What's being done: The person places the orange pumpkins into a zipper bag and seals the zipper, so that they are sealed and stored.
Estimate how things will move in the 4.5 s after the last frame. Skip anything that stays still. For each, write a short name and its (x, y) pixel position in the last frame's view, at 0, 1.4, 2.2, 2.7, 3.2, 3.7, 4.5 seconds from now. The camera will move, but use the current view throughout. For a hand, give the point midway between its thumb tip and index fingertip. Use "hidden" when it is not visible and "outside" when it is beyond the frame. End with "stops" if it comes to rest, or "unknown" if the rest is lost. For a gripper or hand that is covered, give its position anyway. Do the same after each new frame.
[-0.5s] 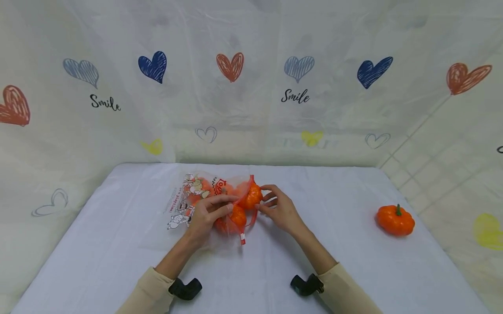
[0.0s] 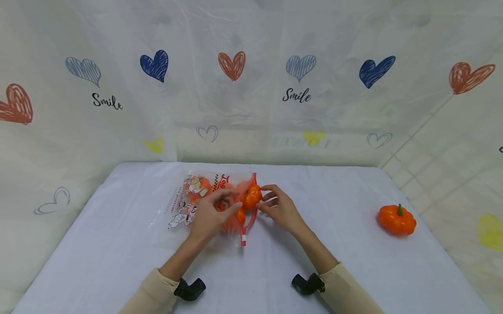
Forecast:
right hand: (265, 198) (261, 199) (297, 189) (338, 182) (368, 185) (392, 191) (412, 206)

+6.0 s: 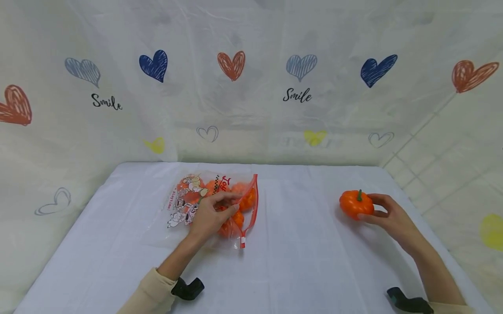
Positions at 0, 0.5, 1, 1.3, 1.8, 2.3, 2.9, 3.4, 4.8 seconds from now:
orange pumpkin with green stem: (356, 205) (342, 201) (323, 201) (314, 200) (295, 205) (279, 209) (265, 215) (257, 219) (250, 223)
right hand: (371, 206) (356, 200) (338, 199) (329, 199) (309, 203) (294, 209) (280, 213) (273, 216) (261, 222)

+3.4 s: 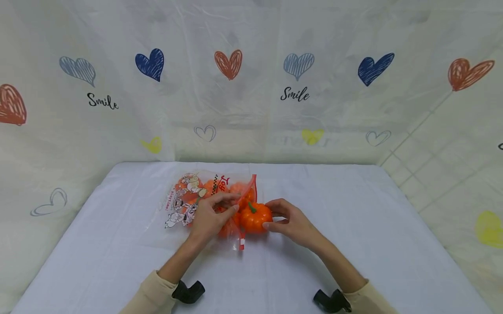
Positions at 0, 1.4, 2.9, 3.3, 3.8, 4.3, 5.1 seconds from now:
orange pumpkin with green stem: (255, 218) (248, 223) (238, 218) (236, 215) (231, 218) stops
left hand: (246, 202) (248, 206) (247, 202) (244, 198) (246, 195) (246, 207) (236, 226)
right hand: (271, 216) (259, 221) (246, 219) (244, 218) (252, 214) (261, 218) (249, 238)

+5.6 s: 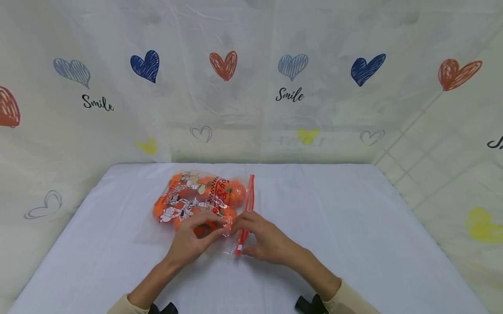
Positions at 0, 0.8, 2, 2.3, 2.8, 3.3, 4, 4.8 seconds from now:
orange pumpkin with green stem: (225, 216) (225, 216) (228, 207) stops
left hand: (231, 227) (234, 226) (232, 220) (231, 219) (238, 219) (241, 216) (238, 217) (236, 218)
right hand: (241, 245) (239, 229) (242, 219) (244, 216) (245, 215) (246, 215) (249, 210) (253, 204)

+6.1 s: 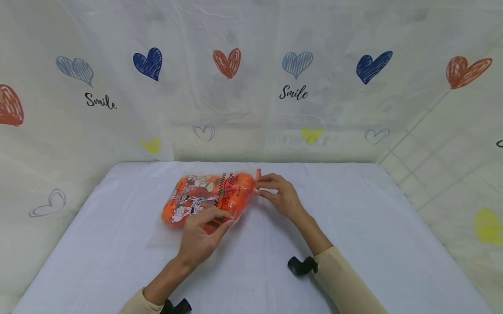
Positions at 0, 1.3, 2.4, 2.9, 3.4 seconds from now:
right hand: (262, 192) (269, 185) (271, 180) (273, 177) (276, 174)

